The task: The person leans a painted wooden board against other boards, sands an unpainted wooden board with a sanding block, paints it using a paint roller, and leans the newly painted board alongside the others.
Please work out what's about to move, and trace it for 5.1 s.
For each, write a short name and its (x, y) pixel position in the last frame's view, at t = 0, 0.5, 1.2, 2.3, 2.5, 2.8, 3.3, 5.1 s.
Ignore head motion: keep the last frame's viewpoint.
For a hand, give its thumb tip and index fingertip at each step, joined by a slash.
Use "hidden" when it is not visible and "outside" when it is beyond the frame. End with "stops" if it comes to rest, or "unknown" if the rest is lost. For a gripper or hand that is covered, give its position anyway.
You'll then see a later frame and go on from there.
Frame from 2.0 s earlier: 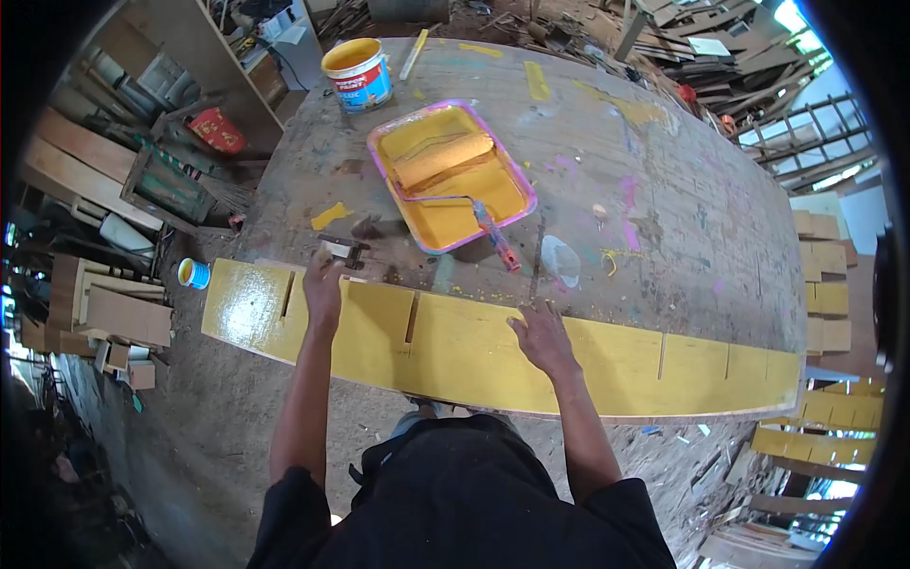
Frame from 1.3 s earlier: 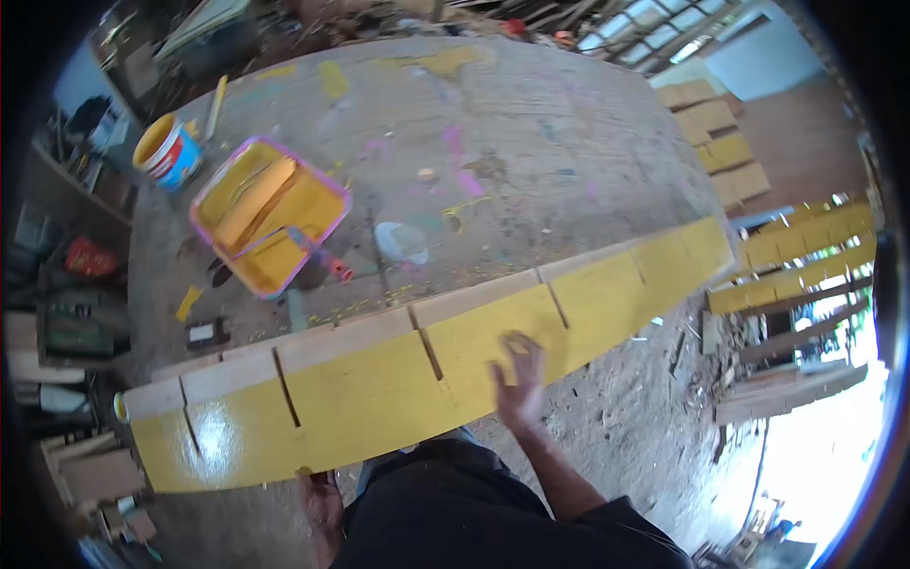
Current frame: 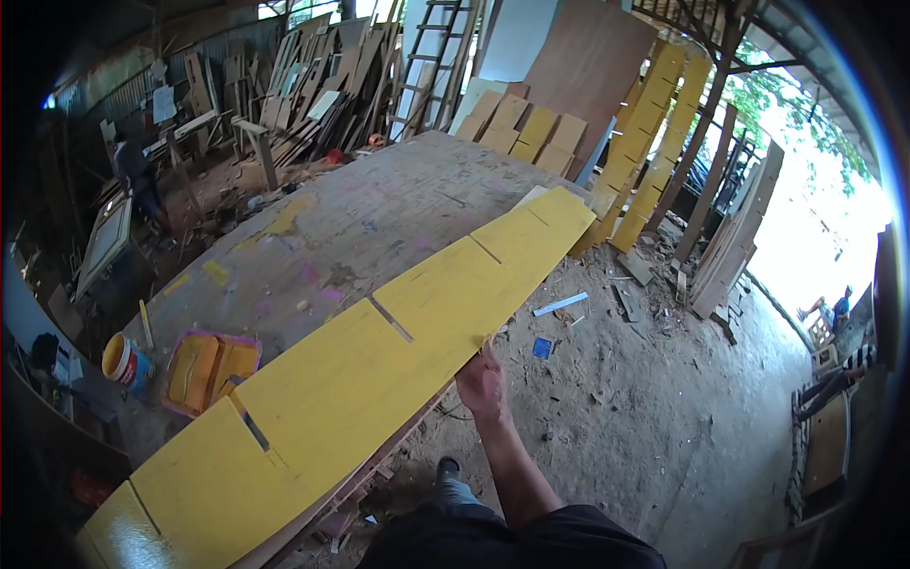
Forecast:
yellow painted slotted board: hidden hidden (593, 234) (638, 152) (640, 151) (640, 141) (656, 109) (692, 122)

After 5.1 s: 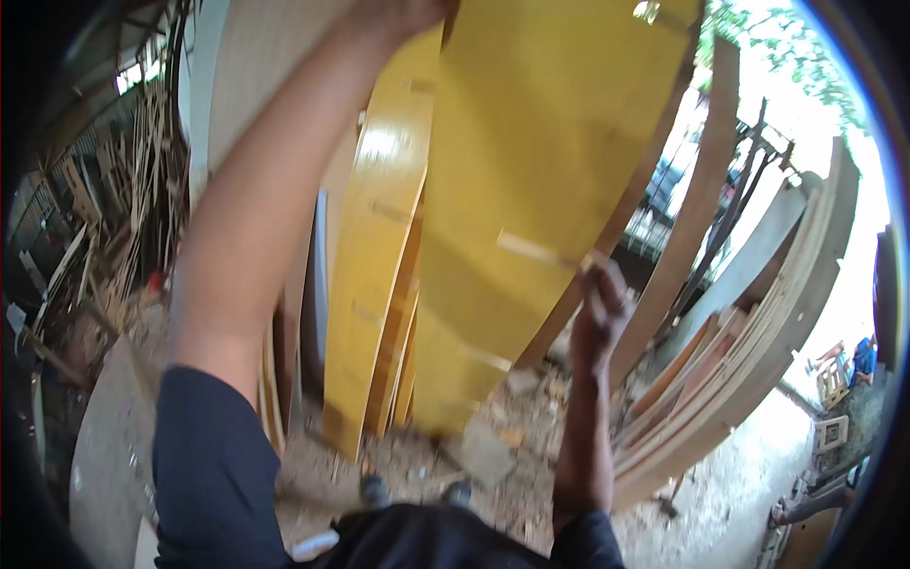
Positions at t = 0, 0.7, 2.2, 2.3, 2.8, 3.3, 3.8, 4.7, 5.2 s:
yellow painted slotted board: (533, 156) (571, 87) (579, 113) (582, 116) (545, 165) (545, 165) (545, 165) hidden hidden
left hand: outside outside/(517, 7) (543, 46)/(548, 50) (546, 48)/(550, 51) (551, 202)/(551, 184) (328, 530)/(322, 520) outside outside unknown
right hand: (584, 273)/(578, 264) (585, 205)/(580, 199) (580, 198)/(587, 184) (581, 199)/(588, 183) (574, 237)/(576, 223) (456, 500)/(464, 494) outside/(252, 565) outside/(126, 562) unknown

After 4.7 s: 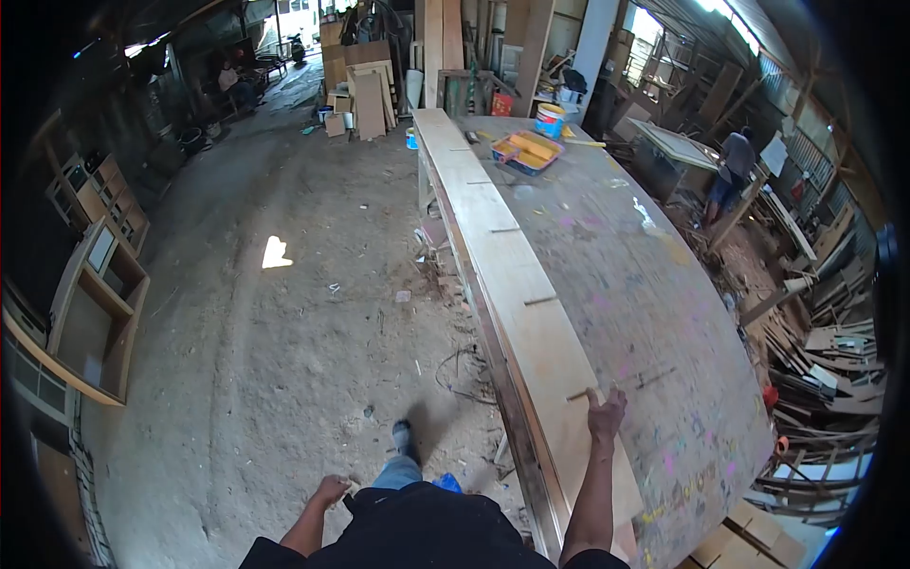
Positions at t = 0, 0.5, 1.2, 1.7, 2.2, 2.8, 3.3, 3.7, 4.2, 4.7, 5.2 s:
unpainted slotted wooden board: (505, 263) (505, 263) (505, 263) (505, 263) (448, 141) (447, 130) (444, 128) (444, 126) (441, 128) (448, 137) (450, 148)
sanding block: (471, 137) (471, 137) (471, 137) (471, 137) (469, 134) (447, 121) (440, 127) (433, 130) (433, 126) (441, 113) (430, 110)

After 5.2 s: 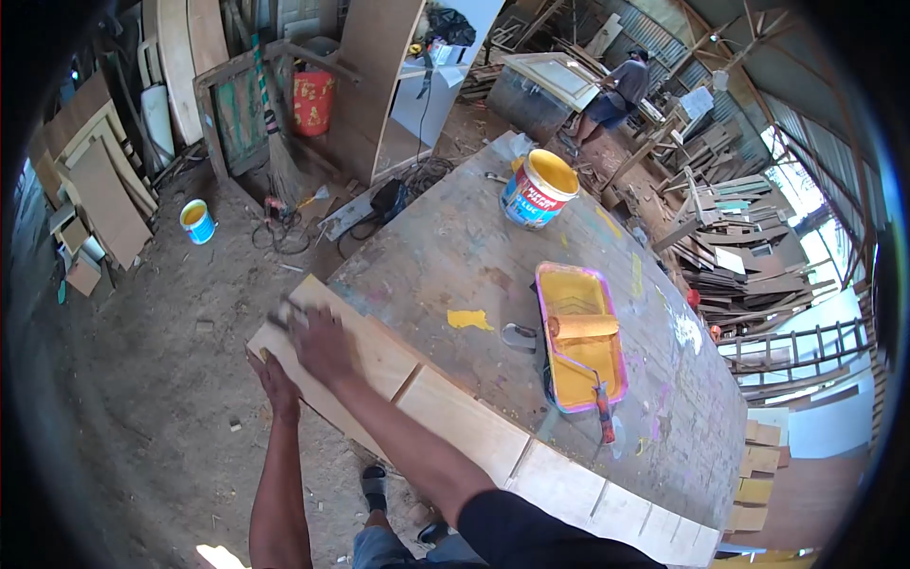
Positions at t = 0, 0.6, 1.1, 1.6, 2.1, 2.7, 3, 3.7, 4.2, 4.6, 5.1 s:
unpainted slotted wooden board: (491, 462) (504, 481) (520, 493) (519, 493) (510, 489) (519, 498) (510, 496) (540, 494) (541, 498) stops
sanding block: (289, 317) (400, 440) (515, 465) (536, 430) (496, 503) (616, 484) (601, 496) (548, 517) (637, 519) (645, 522) (657, 516)
left hand: (265, 352)/(251, 343) (269, 345)/(270, 340) (389, 376)/(366, 339) (390, 377)/(369, 341) (397, 386)/(380, 349) (509, 471)/(514, 434) (510, 471)/(516, 435) (510, 469)/(521, 438) (599, 523)/(611, 495) unknown
right hand: (299, 344)/(297, 322) (411, 456)/(410, 433) (511, 483)/(526, 465) (526, 463)/(540, 446) (507, 510)/(514, 494) (607, 501)/(617, 493) (599, 509)/(610, 500) (569, 536)/(577, 523) (639, 530)/(649, 520) (648, 530)/(656, 521) (650, 530)/(656, 524)

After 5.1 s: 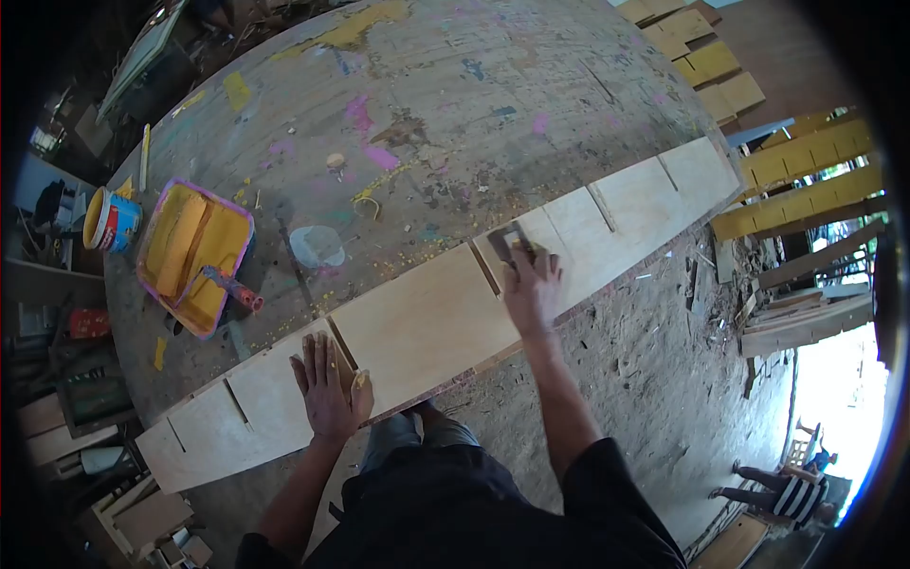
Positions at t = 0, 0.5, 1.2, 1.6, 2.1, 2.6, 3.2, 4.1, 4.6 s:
unpainted slotted wooden board: (417, 327) (404, 326) (407, 341) (445, 319) (480, 296) (511, 274) (553, 244) (565, 263) (594, 246)
sanding block: (510, 243) (440, 331) (465, 271) (505, 255) (620, 239) (613, 188) (613, 154) (651, 211) (669, 230)
left hand: (360, 377)/(328, 342) (360, 380)/(326, 345) (362, 382)/(326, 347) (396, 362)/(372, 325) unknown
right hand: (505, 283)/(509, 263) (493, 316)/(489, 295) (472, 310)/(470, 285) (507, 293)/(504, 272) (623, 250)/(623, 233) (616, 212)/(619, 195) (617, 162)/(621, 143) (650, 239)/(652, 222) (676, 245)/(675, 226)

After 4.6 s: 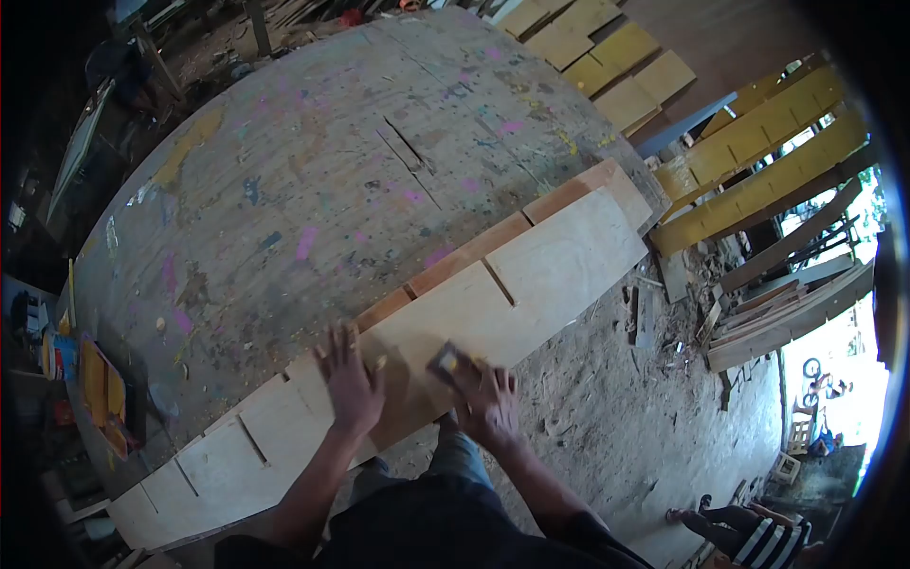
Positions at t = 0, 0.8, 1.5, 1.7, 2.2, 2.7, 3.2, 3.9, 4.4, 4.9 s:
unpainted slotted wooden board: (313, 420) (390, 373) (427, 346) (423, 347) (422, 352) (418, 350) (420, 347) (359, 396) (328, 409) (344, 394)
sanding block: (452, 366) (509, 290) (606, 197) (579, 216) (636, 218) (643, 226) (629, 243) (469, 343) (503, 275) (521, 319)
left hand: (374, 369)/(344, 334) (403, 345)/(376, 308) (404, 343)/(378, 308) (403, 344)/(377, 309) (402, 345)/(377, 310) (402, 345)/(378, 309) (401, 345)/(377, 310) (393, 353)/(366, 316) (385, 366)/(358, 327) (388, 360)/(361, 322)
right hand: (469, 382)/(462, 357) (517, 312)/(512, 290) (592, 223)/(596, 208) (590, 226)/(593, 213) (630, 237)/(635, 224) (634, 247)/(636, 234) (615, 272)/(616, 259) (496, 360)/(491, 340) (508, 309)/(512, 288) (522, 330)/(524, 310)

